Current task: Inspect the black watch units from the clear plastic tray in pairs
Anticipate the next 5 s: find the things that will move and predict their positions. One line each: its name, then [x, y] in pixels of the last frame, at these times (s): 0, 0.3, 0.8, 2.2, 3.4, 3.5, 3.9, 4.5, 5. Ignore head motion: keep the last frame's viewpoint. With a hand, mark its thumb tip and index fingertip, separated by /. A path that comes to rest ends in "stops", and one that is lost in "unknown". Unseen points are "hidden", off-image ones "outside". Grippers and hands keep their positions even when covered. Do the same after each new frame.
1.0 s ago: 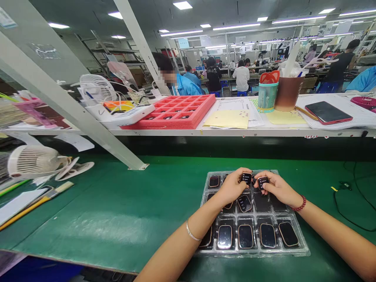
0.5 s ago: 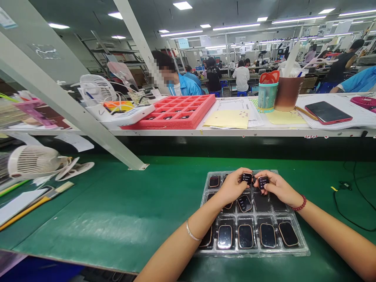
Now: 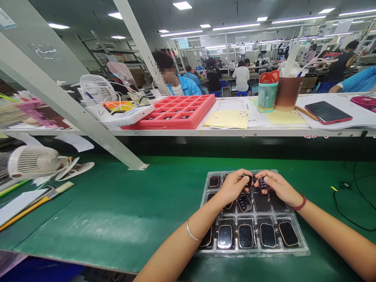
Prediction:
black smartwatch unit: [248, 180] [246, 177] [246, 180] [243, 174] stops
black smartwatch unit: [263, 183] [263, 181] [264, 182] [256, 175] stops
left hand: [250, 178]/[253, 177] [247, 183]/[252, 171] [246, 172]/[252, 174] [244, 179]/[248, 168] stops
right hand: [262, 179]/[256, 178] [263, 185]/[256, 176] [264, 175]/[257, 177] [254, 179]/[249, 172] stops

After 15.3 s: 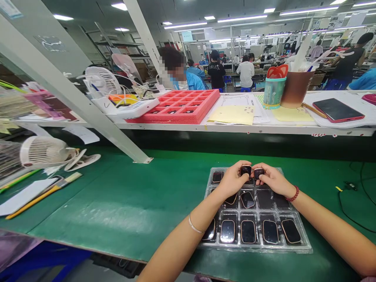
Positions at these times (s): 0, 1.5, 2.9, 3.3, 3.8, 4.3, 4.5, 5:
left hand: [247, 176]/[251, 165] [253, 172]/[251, 162] [253, 171]/[251, 162] [250, 169]/[251, 162] [248, 168]/[250, 162] [248, 170]/[251, 162] stops

